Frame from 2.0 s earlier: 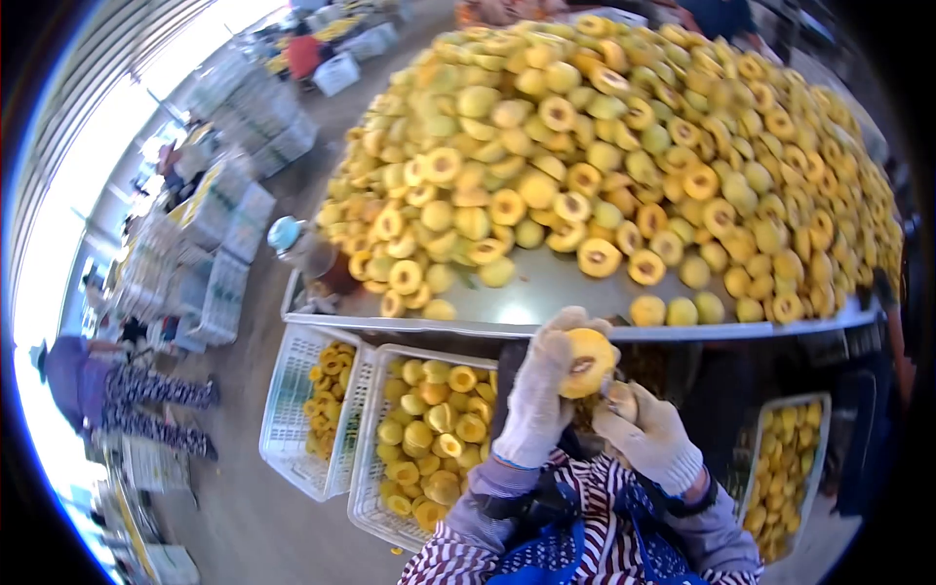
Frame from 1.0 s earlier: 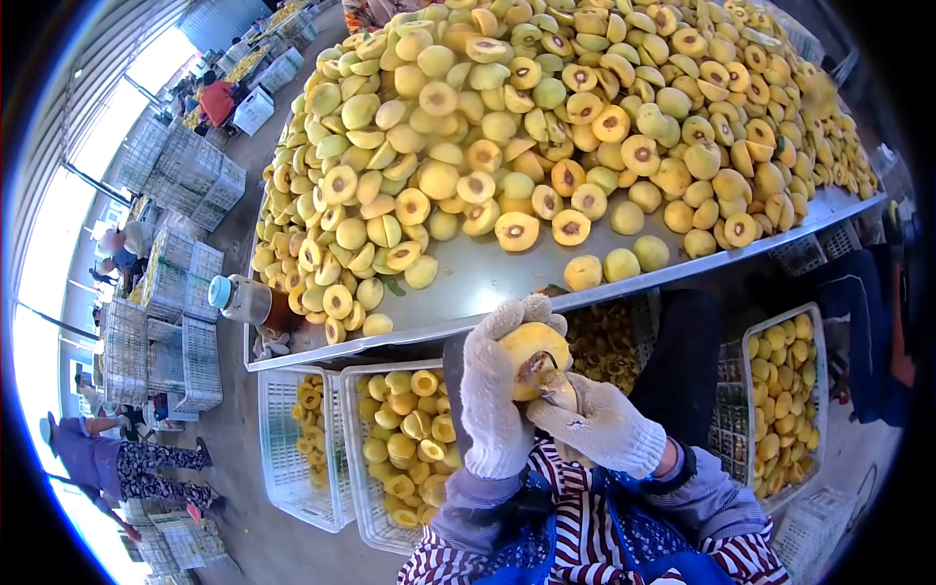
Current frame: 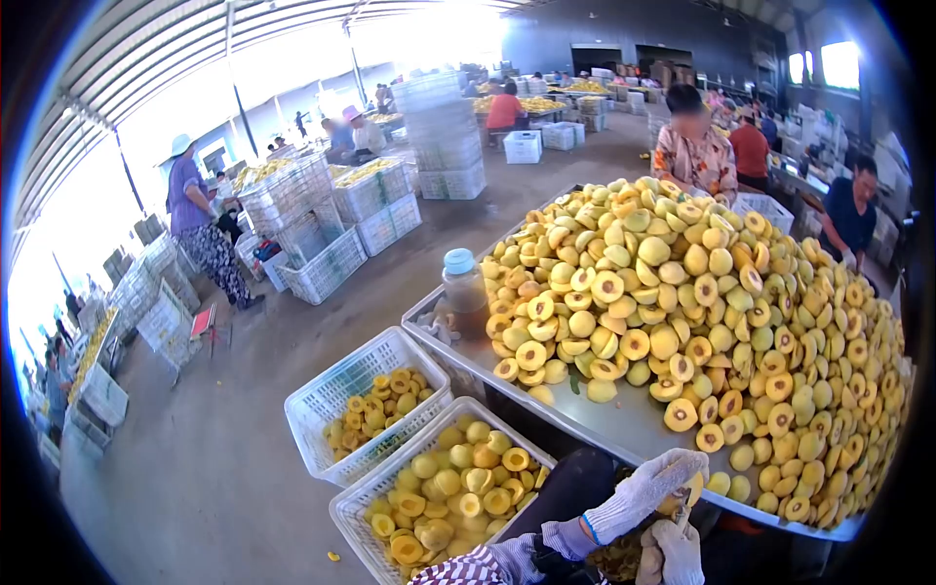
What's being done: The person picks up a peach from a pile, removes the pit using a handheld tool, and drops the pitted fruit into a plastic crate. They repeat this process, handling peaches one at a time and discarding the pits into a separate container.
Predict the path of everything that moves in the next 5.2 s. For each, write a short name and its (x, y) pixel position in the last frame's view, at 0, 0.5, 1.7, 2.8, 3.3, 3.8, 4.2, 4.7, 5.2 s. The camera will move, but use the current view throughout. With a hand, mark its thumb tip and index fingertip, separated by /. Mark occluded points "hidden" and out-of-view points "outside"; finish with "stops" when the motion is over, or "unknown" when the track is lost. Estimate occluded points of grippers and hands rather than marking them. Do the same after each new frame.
metal pitting tool: (683, 513) hidden (713, 505) hidden hidden hidden hidden hidden (654, 516)
yellow peach half: (689, 488) hidden (655, 497) (670, 488) (659, 497) (634, 510) (615, 513) (632, 506) (653, 488)
left hand: (693, 465)/(701, 463) (670, 481)/(690, 466) (666, 508)/(671, 489) (673, 491)/(690, 476) (664, 499)/(680, 480) (634, 515)/(659, 488) (611, 519)/(640, 494) (636, 509)/(654, 481) (645, 463)/(660, 460)
right hand: (660, 522)/(651, 541) (649, 524)/(638, 527) (692, 512)/(688, 513) (673, 515)/(668, 517) (672, 515)/(665, 517) (652, 528)/(648, 527) (636, 533)/(632, 530) (646, 530)/(643, 529) (641, 529)/(649, 522)

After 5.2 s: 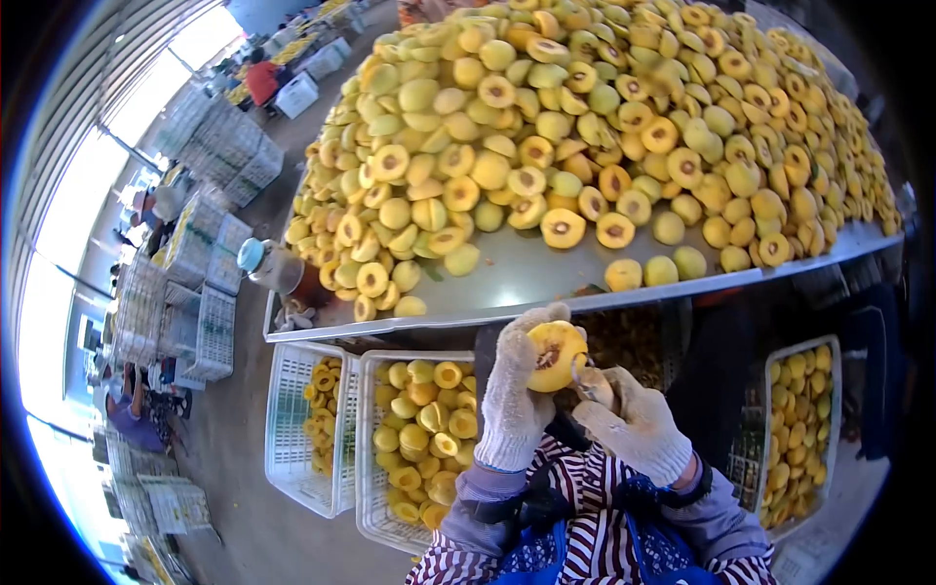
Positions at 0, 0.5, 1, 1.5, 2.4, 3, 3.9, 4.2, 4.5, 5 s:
metal pitting tool: (586, 380) (594, 385) (624, 406) (638, 386) (641, 327) (634, 347) (635, 359) (635, 358) (655, 371) (667, 375)
yellow peach half: (553, 355) (590, 357) (640, 368) (553, 356) hidden hidden hidden hidden hidden hidden
yellow peach half: (562, 228) (562, 228) (562, 228) (562, 228) (603, 273) (644, 312) (613, 329) (628, 332) (646, 331) (664, 342)
left hand: (510, 339)/(542, 312) (563, 354)/(574, 319) (631, 358)/(640, 340) (525, 315)/(559, 323) (609, 244)/(597, 240) (640, 284)/(640, 274) (613, 306)/(609, 286) (630, 316)/(625, 291) (655, 320)/(651, 294) (689, 318)/(673, 307)
right hand: (578, 410)/(589, 387) (577, 411)/(597, 389) (604, 425)/(607, 453) (629, 423)/(629, 439) (631, 337)/(621, 336) (618, 368)/(615, 367) (620, 378)/(621, 372) (620, 378)/(617, 368) (637, 390)/(627, 407) (652, 395)/(655, 431)

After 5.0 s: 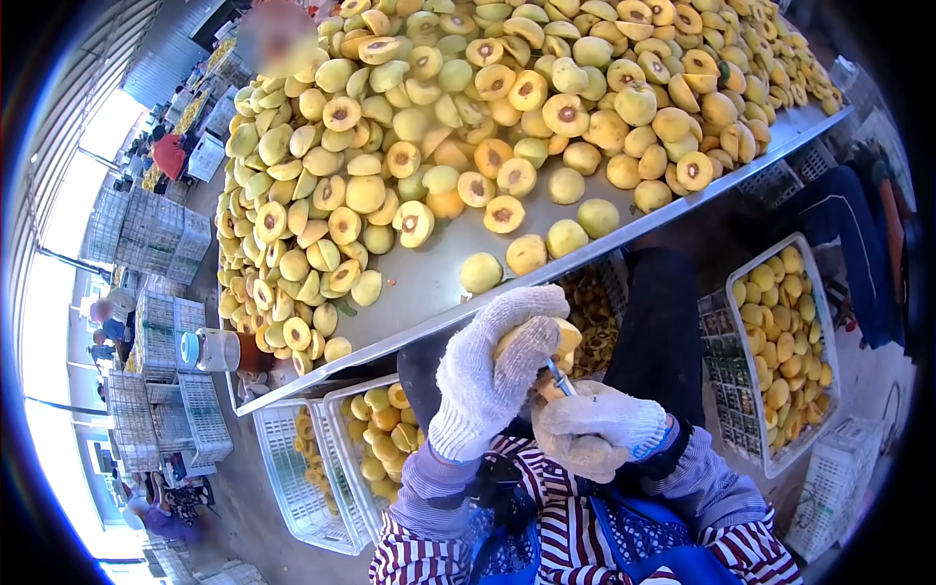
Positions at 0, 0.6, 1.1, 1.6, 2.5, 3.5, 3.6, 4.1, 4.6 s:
metal pitting tool: (560, 380) (567, 391) (542, 430) (546, 370) (563, 307) (572, 387) (550, 387) (545, 344) (545, 325)
yellow peach half: (547, 344) (563, 338) (533, 359) hidden hidden hidden hidden hidden hidden
yellow peach half: (503, 214) (503, 214) (503, 214) (503, 214) (550, 275) (400, 379) hidden hidden hidden
pale yellow peach half: (480, 272) (480, 272) (480, 272) (480, 272) (480, 272) (480, 272) (480, 272) (479, 259) (521, 304)
left hand: (552, 325)/(545, 304) (566, 343)/(554, 304) (474, 313)/(542, 313) (450, 319)/(440, 305) (521, 247)/(531, 233) (392, 360)/(389, 360) (396, 363)/(380, 351) (495, 266)/(477, 247) (460, 265)/(518, 255)
right hand: (544, 408)/(560, 443) (565, 413)/(588, 453) (534, 465)/(556, 470) (543, 404)/(549, 411) (550, 334)/(549, 336) (568, 425)/(576, 442) (550, 425)/(556, 440) (537, 379)/(543, 382) (530, 351)/(538, 352)

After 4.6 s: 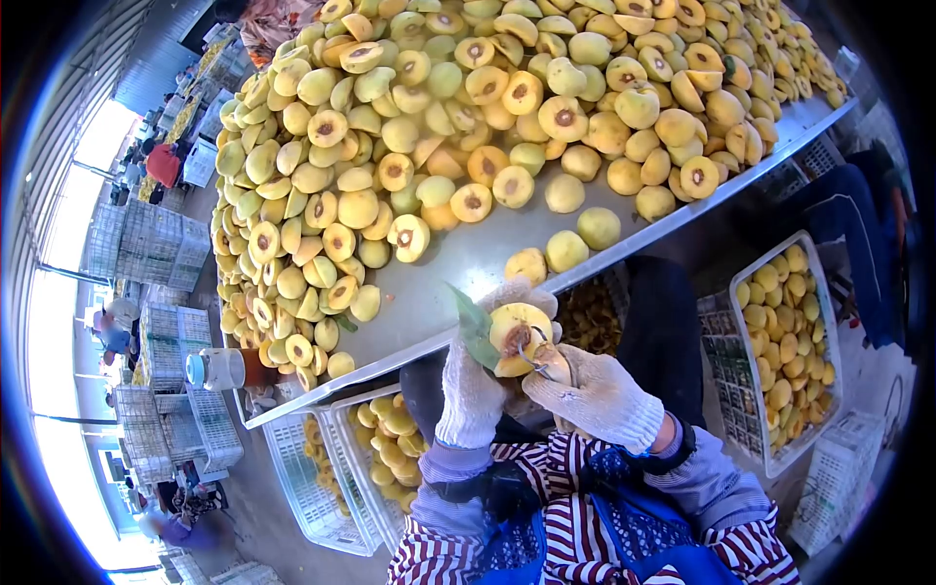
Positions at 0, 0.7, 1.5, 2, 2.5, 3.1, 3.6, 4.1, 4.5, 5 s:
metal pitting tool: (543, 357) (569, 404) (520, 419) (552, 359) (558, 346) (580, 396) (572, 403) (532, 431) (542, 448) (524, 444)
golden yellow peach half: (525, 268) (525, 268) (525, 268) (502, 245) (544, 322) (572, 357) (579, 376) (496, 373) (534, 416) (450, 391)
left hand: (454, 303)/(515, 285) (556, 340)/(562, 314) (443, 357)/(430, 337) (516, 262)/(495, 224) (502, 303)/(534, 273) (569, 349)/(575, 318) (530, 332)/(583, 312) (422, 354)/(483, 315) (485, 416)/(535, 359) (401, 372)/(437, 347)
right hand: (527, 387)/(536, 381) (547, 434)/(565, 455) (522, 456)/(510, 441) (542, 392)/(549, 390) (545, 375)/(545, 366) (560, 426)/(579, 453) (562, 451)/(575, 470) (525, 471)/(541, 472) (527, 482)/(548, 494) (523, 481)/(542, 487)

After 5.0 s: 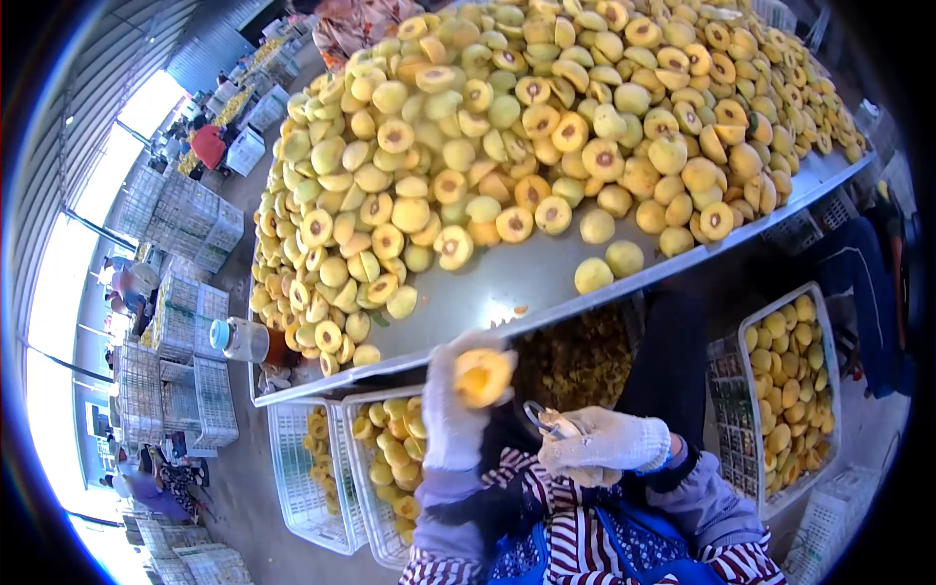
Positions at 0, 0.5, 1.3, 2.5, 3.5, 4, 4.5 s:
metal pitting tool: (546, 423) (568, 399) (580, 348) (580, 383) (553, 398) (540, 360) (549, 367)
greenish yellow peach half: (592, 276) (597, 271) hidden (502, 288) (477, 293) (492, 319) (533, 334)
greenish yellow peach half: (624, 259) (624, 259) (513, 262) (586, 332) hidden hidden hidden
left hand: (441, 350)/(475, 335) (609, 295)/(607, 275) (524, 262)/(506, 250) (577, 314)/(588, 301) (480, 295)/(469, 281) (454, 291)/(503, 285) (498, 306)/(536, 292)
right hand: (541, 456)/(556, 468) (557, 432)/(566, 436) (566, 377)/(570, 379) (562, 412)/(573, 434) (542, 428)/(547, 434) (526, 384)/(533, 386) (530, 393)/(532, 394)

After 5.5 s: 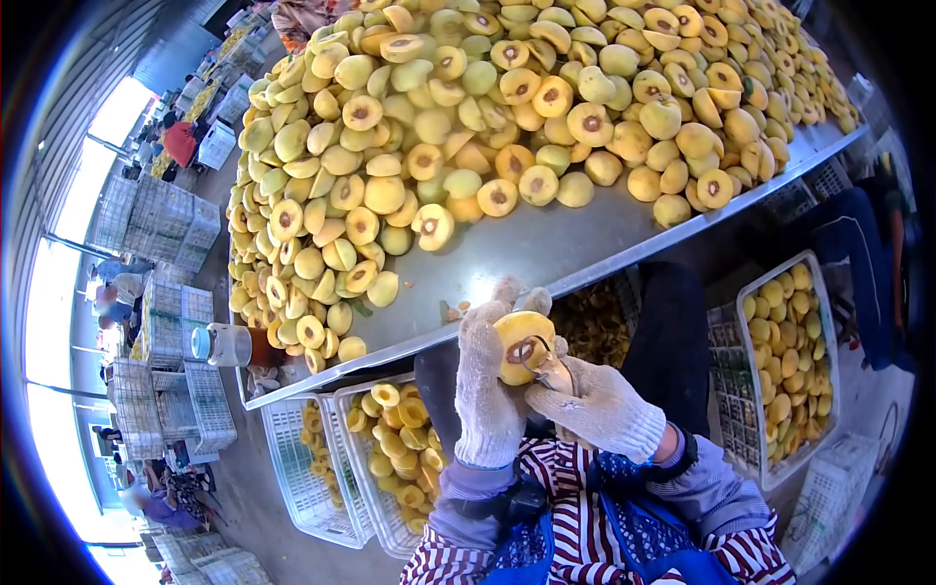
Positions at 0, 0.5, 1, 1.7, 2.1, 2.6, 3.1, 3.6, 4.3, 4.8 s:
metal pitting tool: (547, 367) (559, 387) (569, 387) (582, 395) (589, 401) (551, 378) (556, 353) (538, 348) (548, 366) (558, 371)
greenish yellow peach half: (522, 347) (553, 344) (562, 340) (596, 360) (472, 365) hidden hidden hidden hidden hidden
pale yellow peach half: (431, 227) (431, 227) (431, 227) (431, 227) (431, 227) (432, 222) (456, 265) (514, 321) (532, 329) (553, 337)
left hand: (477, 332)/(502, 293) (526, 336)/(543, 311) (547, 352)/(550, 307) (551, 351)/(590, 322) (428, 340)/(462, 319) (432, 234)/(420, 205) (462, 264)/(441, 248) (482, 298)/(503, 282) (513, 330)/(509, 294) (544, 316)/(537, 296)
right hand: (530, 399)/(536, 387) (541, 429)/(548, 442) (544, 423)/(558, 444) (577, 424)/(571, 460) (577, 445)/(580, 460) (541, 419)/(555, 430) (541, 384)/(553, 400) (521, 373)/(524, 370) (525, 394)/(528, 401) (538, 400)/(550, 414)

